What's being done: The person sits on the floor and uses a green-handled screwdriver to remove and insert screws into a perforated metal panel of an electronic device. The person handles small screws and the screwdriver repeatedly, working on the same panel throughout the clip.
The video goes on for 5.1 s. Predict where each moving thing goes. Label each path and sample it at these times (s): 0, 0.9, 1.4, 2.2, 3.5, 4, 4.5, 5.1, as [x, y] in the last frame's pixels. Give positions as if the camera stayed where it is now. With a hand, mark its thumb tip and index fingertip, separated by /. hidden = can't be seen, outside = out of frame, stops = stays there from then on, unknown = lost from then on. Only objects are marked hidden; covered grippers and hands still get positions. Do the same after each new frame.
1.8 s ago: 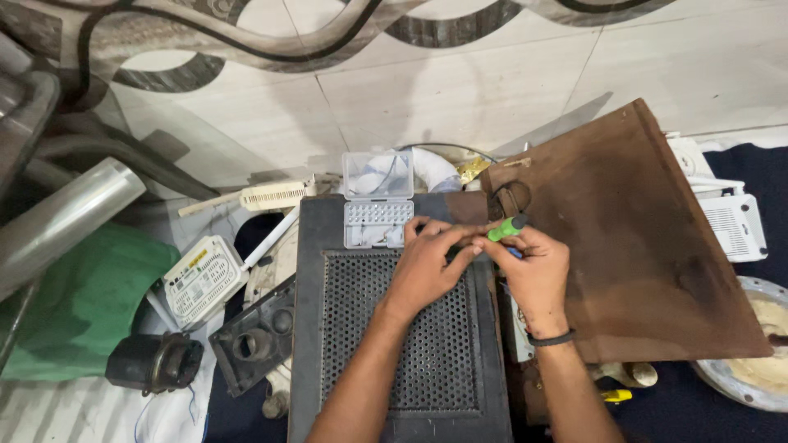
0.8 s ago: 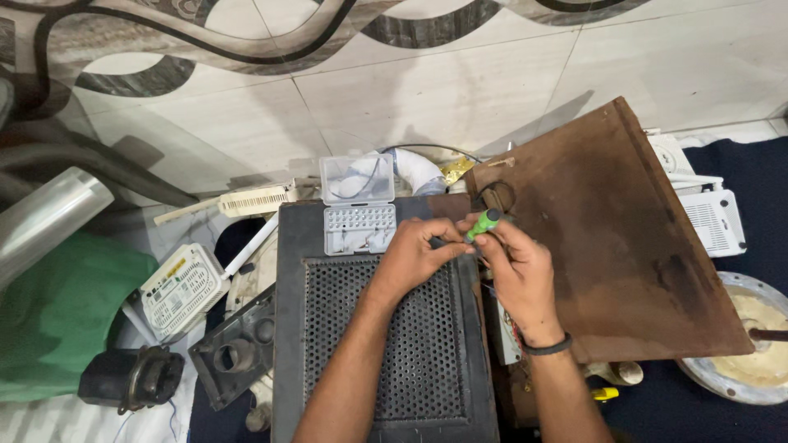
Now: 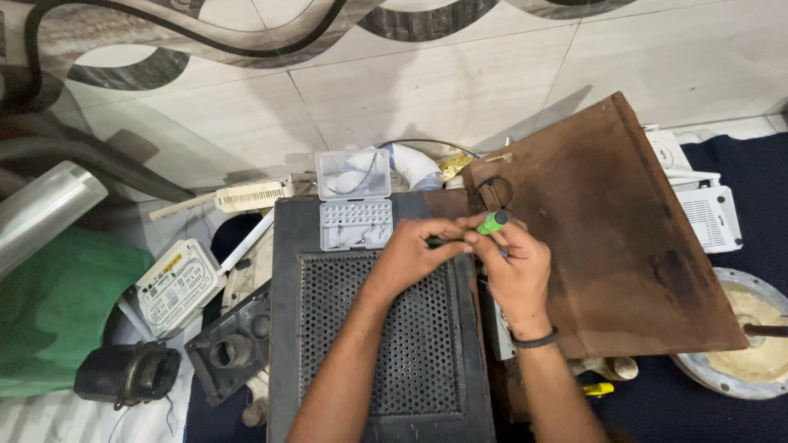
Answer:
green-handled screwdriver: [484, 228] [479, 233] [475, 232] [467, 235] stops
right hand: [470, 235]/[469, 222] [466, 242]/[469, 230] [465, 242]/[467, 229] [462, 247]/[452, 219] [464, 242]/[455, 221] [459, 243]/[465, 231] [459, 243]/[449, 227] [456, 244]/[447, 218]

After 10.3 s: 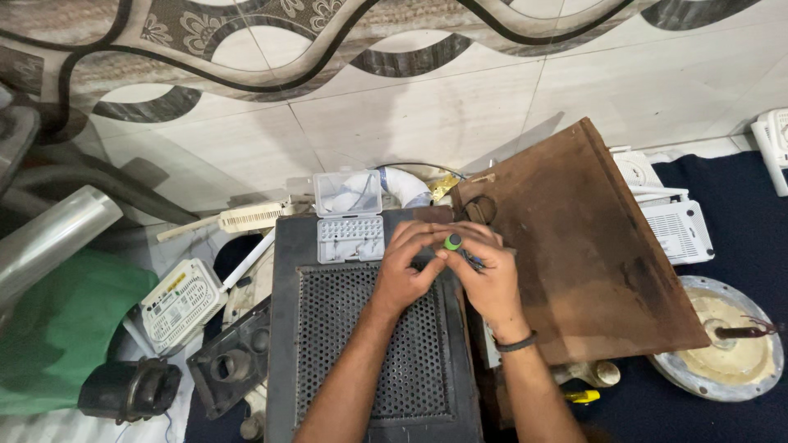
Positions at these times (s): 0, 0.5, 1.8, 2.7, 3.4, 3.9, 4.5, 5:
green-handled screwdriver: [451, 244] [445, 240] [468, 240] [460, 240] [469, 238] [473, 238] [479, 238] [483, 237]
left hand: [445, 259]/[443, 236] [449, 254]/[442, 235] [416, 239]/[415, 216] [350, 269]/[349, 248] [360, 250]/[351, 249] [358, 235]/[364, 240] [366, 238]/[368, 243] [363, 245]/[363, 243]
right hand: [442, 254]/[439, 237] [444, 247]/[437, 227] [477, 239]/[471, 222] [481, 238]/[477, 229] [489, 233]/[485, 223] [495, 232]/[487, 223] [502, 232]/[493, 223] [505, 231]/[497, 222]

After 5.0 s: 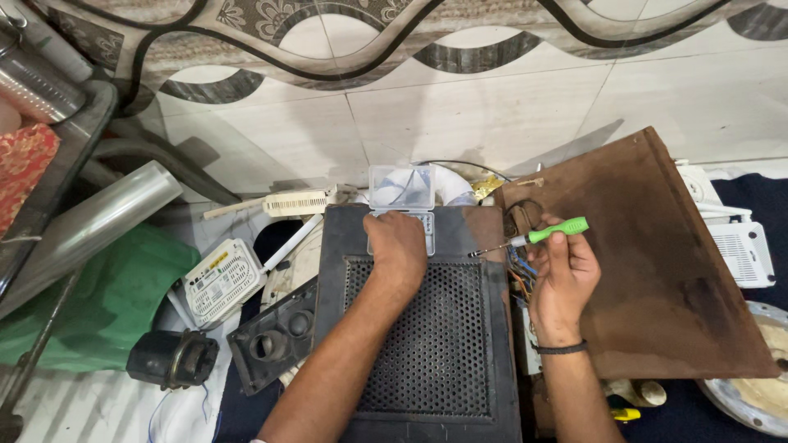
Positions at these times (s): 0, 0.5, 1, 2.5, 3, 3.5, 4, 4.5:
green-handled screwdriver: [533, 236] [537, 236] [484, 263] [559, 304] [551, 307] [547, 309] [544, 301] [558, 298]
left hand: [404, 237]/[403, 235] [396, 248]/[393, 239] [428, 305]/[434, 307] [472, 332]/[468, 324] [469, 331]/[465, 325] [466, 329]/[462, 325] [468, 328]/[464, 321] [478, 345]/[472, 329]
right hand: [558, 232]/[549, 223] [563, 233]/[553, 223] [480, 270]/[470, 260] [581, 292]/[546, 293] [562, 295]/[534, 299] [547, 296]/[527, 302] [542, 286]/[525, 292] [566, 287]/[542, 294]

